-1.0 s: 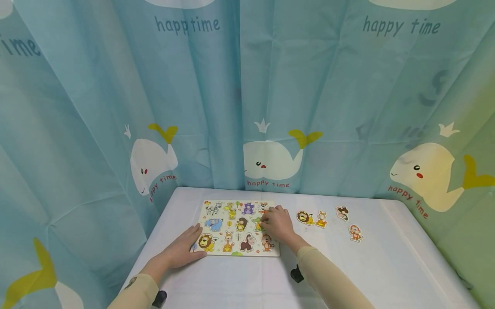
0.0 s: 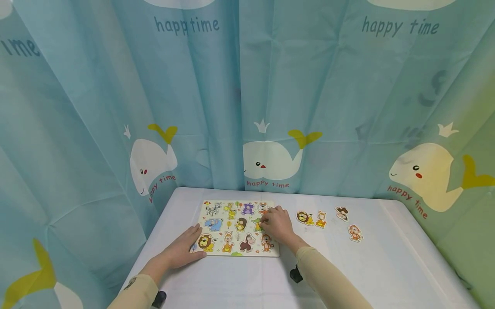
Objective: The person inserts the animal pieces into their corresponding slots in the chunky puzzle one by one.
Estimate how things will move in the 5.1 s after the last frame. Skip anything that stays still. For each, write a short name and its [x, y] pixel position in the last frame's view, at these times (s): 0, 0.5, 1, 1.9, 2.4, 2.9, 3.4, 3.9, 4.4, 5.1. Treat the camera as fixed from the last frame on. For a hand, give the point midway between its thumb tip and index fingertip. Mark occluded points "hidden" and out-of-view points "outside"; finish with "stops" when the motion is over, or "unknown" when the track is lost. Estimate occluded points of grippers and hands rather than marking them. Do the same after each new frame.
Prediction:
right hand: [260, 225] [260, 225] [260, 225] [260, 226] [261, 225] [274, 222] [291, 217] [304, 217] stops

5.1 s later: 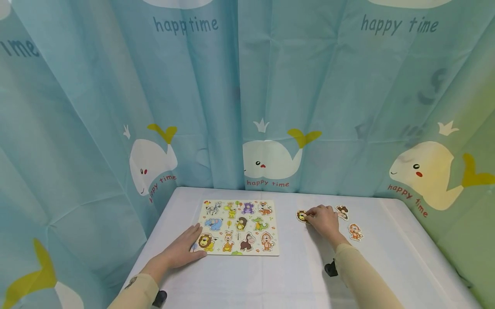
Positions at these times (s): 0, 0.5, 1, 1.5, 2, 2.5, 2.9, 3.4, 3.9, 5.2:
yellow lion puzzle piece: [304, 216] [304, 216] [303, 216] [301, 215] [286, 212] [264, 216] [246, 224] [228, 233] [213, 241] [205, 241]
right hand: [307, 218] [306, 217] [306, 217] [304, 215] [287, 213] [265, 217] [247, 224] [228, 233] [214, 240] [206, 241]

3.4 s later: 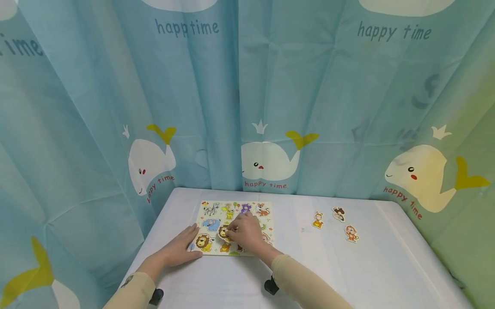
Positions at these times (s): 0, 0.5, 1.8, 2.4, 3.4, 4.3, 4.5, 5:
yellow lion puzzle piece: [226, 233] [211, 242] [203, 242] stops
right hand: [226, 233] [211, 241] [203, 242] [203, 243] [209, 237] [250, 217] [260, 215] [289, 213]

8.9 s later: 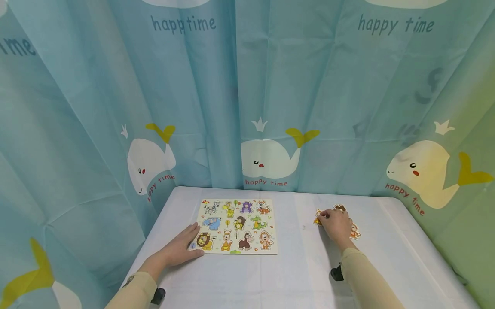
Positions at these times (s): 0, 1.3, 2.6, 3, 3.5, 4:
orange kangaroo puzzle piece: [319, 217] [319, 216] [296, 213] [285, 216] [273, 220] [261, 225]
right hand: [322, 219] [322, 219] [299, 214] [286, 216] [273, 220] [261, 225]

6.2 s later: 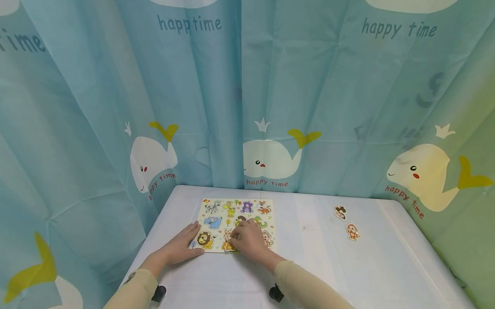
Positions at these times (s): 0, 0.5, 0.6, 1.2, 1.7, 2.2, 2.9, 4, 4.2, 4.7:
right hand: [229, 242] [226, 240] [226, 241] [226, 240] [226, 239] [225, 240] [226, 240] [226, 241] [227, 240] [245, 227]

